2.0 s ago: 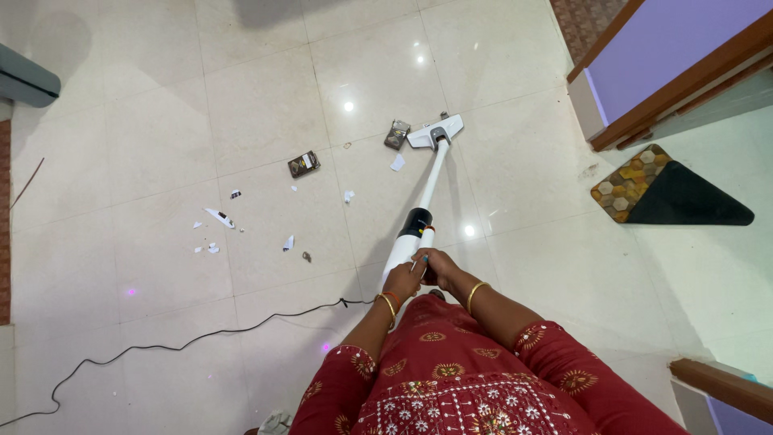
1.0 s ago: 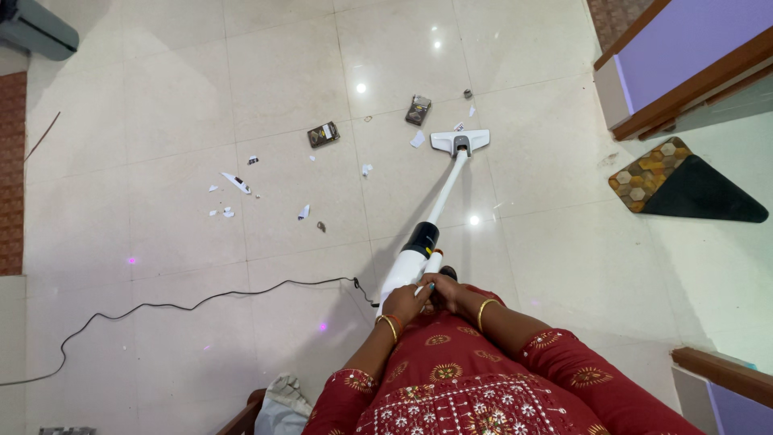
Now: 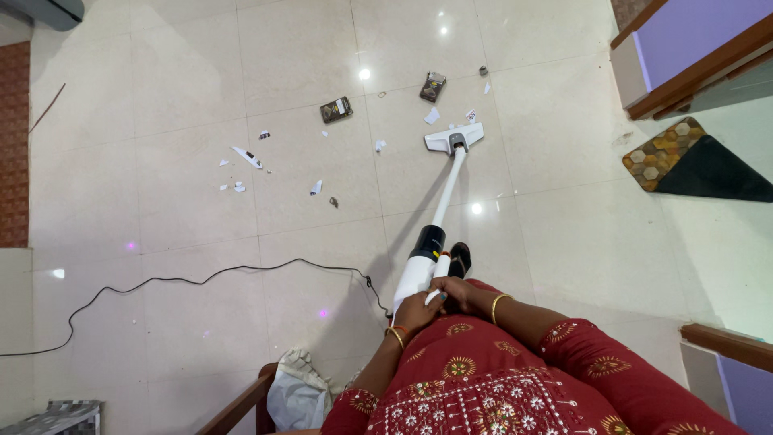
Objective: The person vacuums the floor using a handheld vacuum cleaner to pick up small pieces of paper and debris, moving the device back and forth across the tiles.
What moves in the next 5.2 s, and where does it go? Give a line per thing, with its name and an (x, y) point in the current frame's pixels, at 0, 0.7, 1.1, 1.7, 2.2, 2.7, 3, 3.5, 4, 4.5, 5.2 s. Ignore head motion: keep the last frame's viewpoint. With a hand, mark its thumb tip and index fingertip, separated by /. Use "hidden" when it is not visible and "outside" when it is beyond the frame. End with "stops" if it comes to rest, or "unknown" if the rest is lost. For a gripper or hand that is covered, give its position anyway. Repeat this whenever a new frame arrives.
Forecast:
white stick vacuum cleaner: (430, 239) (437, 204) (446, 172) (449, 141) (454, 148) (461, 193) (474, 215) (491, 218) (505, 189) (521, 148) (519, 118)
small dark cardboard box with torn end: (432, 87) (432, 87) (448, 42) (448, 13) (424, 49) stops
left hand: (444, 295)/(435, 304) (453, 258)/(444, 264) (465, 223)/(457, 231) (482, 185)/(473, 197) (487, 192)/(476, 204) (493, 237)/(478, 245) (510, 259)/(493, 267) (535, 259)/(515, 264) (555, 222)/(536, 234) (573, 176)/(552, 196) (579, 140)/(556, 157)
right hand: (430, 288)/(429, 294) (437, 250)/(438, 257) (448, 216)/(448, 224) (463, 182)/(460, 190) (467, 189)/(462, 197) (468, 235)/(468, 239) (487, 258)/(486, 261) (510, 256)/(507, 261) (528, 223)/(526, 231) (545, 180)/(542, 191) (546, 145)/(542, 157)

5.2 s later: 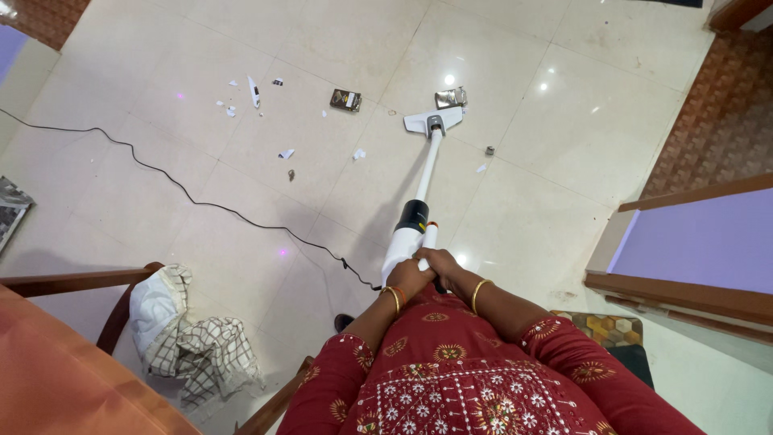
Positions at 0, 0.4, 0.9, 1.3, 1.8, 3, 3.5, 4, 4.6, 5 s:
white stick vacuum cleaner: (413, 216) (415, 201) (414, 239) (415, 292) (425, 316) (461, 292) (481, 255) (495, 231) (500, 209) (502, 225)
left hand: (437, 271)/(421, 270) (439, 249)/(424, 248) (440, 292)/(428, 284) (437, 355)/(425, 340) (432, 378)/(422, 368) (475, 356)/(463, 342) (501, 317)/(484, 300) (524, 288)/(502, 278) (534, 261)/(509, 252) (532, 282)/(512, 280)
right hand: (416, 255)/(417, 262) (420, 231)/(420, 236) (424, 273)/(423, 273) (421, 333)/(423, 331) (423, 352)/(421, 352) (460, 328)/(457, 328) (481, 296)/(479, 298) (499, 274)/(496, 277) (506, 247)/(501, 252) (508, 269)/(502, 269)

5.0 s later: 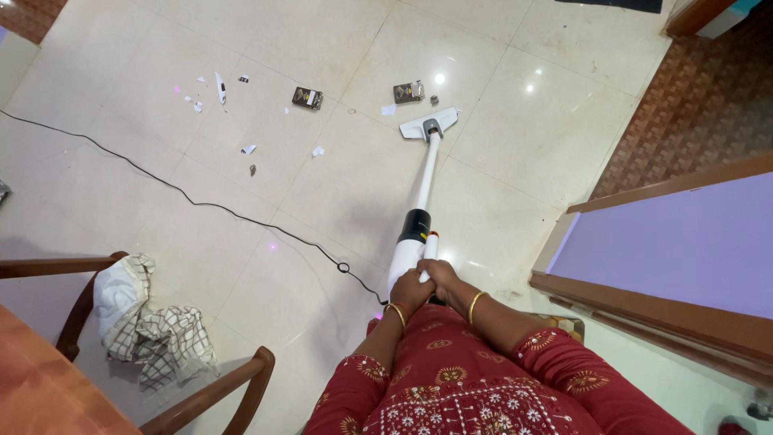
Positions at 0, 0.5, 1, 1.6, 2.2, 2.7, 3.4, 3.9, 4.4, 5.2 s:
white stick vacuum cleaner: (415, 225) (410, 245) (411, 262) (412, 287) (429, 255) (442, 220) (454, 206) (455, 216) (455, 244) (450, 258)
left hand: (434, 280)/(422, 278) (422, 307)/(410, 295) (420, 327)/(410, 316) (420, 349)/(412, 339) (446, 311)/(431, 300) (468, 269)/(448, 266) (484, 252)/(466, 249) (487, 264)/(469, 262) (492, 297)/(477, 297) (485, 313)/(471, 310)
right hand: (419, 268)/(419, 268) (408, 290)/(407, 289) (408, 309)/(408, 304) (411, 328)/(411, 322) (430, 292)/(433, 295) (447, 258)/(449, 263) (464, 243)/(463, 247) (466, 252)/(465, 256) (469, 283)/(467, 285) (464, 298)/(465, 294)

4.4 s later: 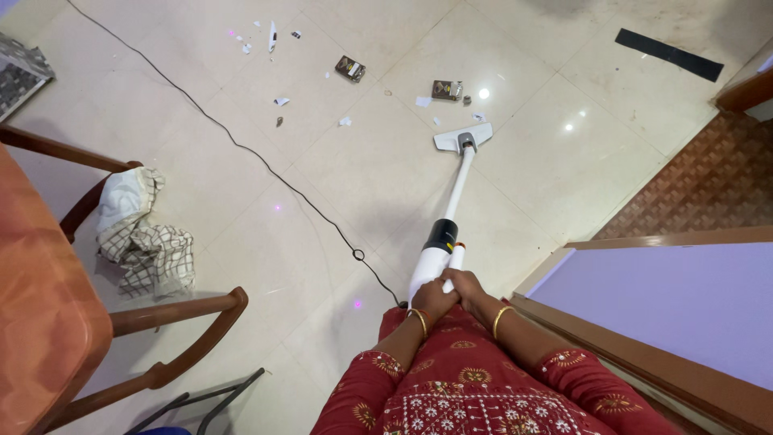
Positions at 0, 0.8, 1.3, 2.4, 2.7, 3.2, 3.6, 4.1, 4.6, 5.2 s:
white stick vacuum cleaner: (442, 234) (432, 246) (438, 224) (450, 165) (450, 156) (448, 171) (444, 185) (431, 214) (414, 235) (424, 221)
left hand: (460, 291)/(446, 289) (449, 304)/(437, 299) (458, 277)/(446, 271) (481, 206)/(468, 209) (484, 197)/(470, 202) (487, 219)/(471, 223) (478, 236)/(464, 238) (457, 268)/(443, 268) (439, 289)/(427, 289) (452, 270)/(438, 273)
right hand: (444, 275)/(442, 278) (435, 287)/(437, 286) (443, 263)/(443, 265) (461, 205)/(462, 213) (461, 196)/(463, 204) (462, 215)/(462, 222) (451, 224)/(453, 230) (436, 255)/(436, 260) (419, 276)/(422, 280) (431, 260)/(434, 264)

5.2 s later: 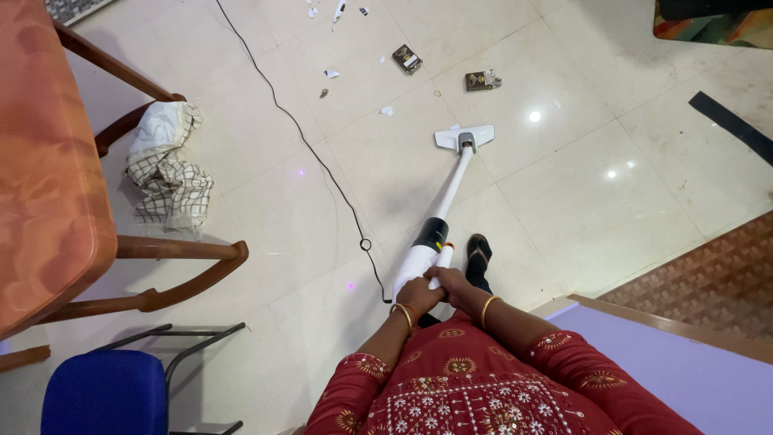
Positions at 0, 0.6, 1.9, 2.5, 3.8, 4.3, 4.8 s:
white stick vacuum cleaner: (432, 233) (453, 196) (467, 166) (462, 193) (456, 225) (455, 218) (469, 191)
small dark cardboard box with torn end: (479, 81) (479, 81) (494, 48) (484, 65) stops
left hand: (445, 290)/(432, 288) (477, 247)/(462, 250) (503, 216)/(487, 219) (493, 245)/(479, 248) (484, 280)/(471, 282) (485, 270)/(470, 273) (504, 237)/(488, 243)
right hand: (428, 272)/(430, 277) (453, 237)/(454, 240) (476, 210)/(476, 217) (469, 236)/(469, 238) (460, 269)/(459, 271) (458, 261)/(459, 265) (476, 232)/(476, 238)

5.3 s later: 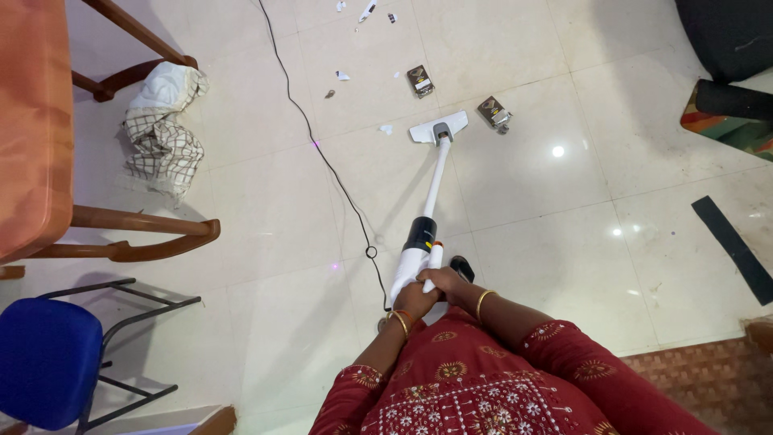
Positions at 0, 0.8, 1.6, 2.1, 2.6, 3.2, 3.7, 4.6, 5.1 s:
white stick vacuum cleaner: (422, 233) (430, 211) (433, 191) (429, 208) (419, 238) (407, 266) (395, 277) (403, 235) (406, 204)
left hand: (441, 289)/(431, 291) (456, 265)/(447, 270) (462, 243)/(451, 244) (456, 262)/(447, 264) (442, 296)/(432, 297) (428, 324)/(418, 326) (415, 337)/(406, 338) (427, 283)/(421, 293) (433, 248)/(426, 257)
right hand: (420, 276)/(421, 280) (435, 257)/(437, 262) (440, 235)/(440, 241) (436, 252)/(437, 257) (422, 284)/(423, 287) (409, 309)/(410, 313) (397, 319)/(401, 320) (408, 275)/(412, 275) (413, 246)/(416, 250)

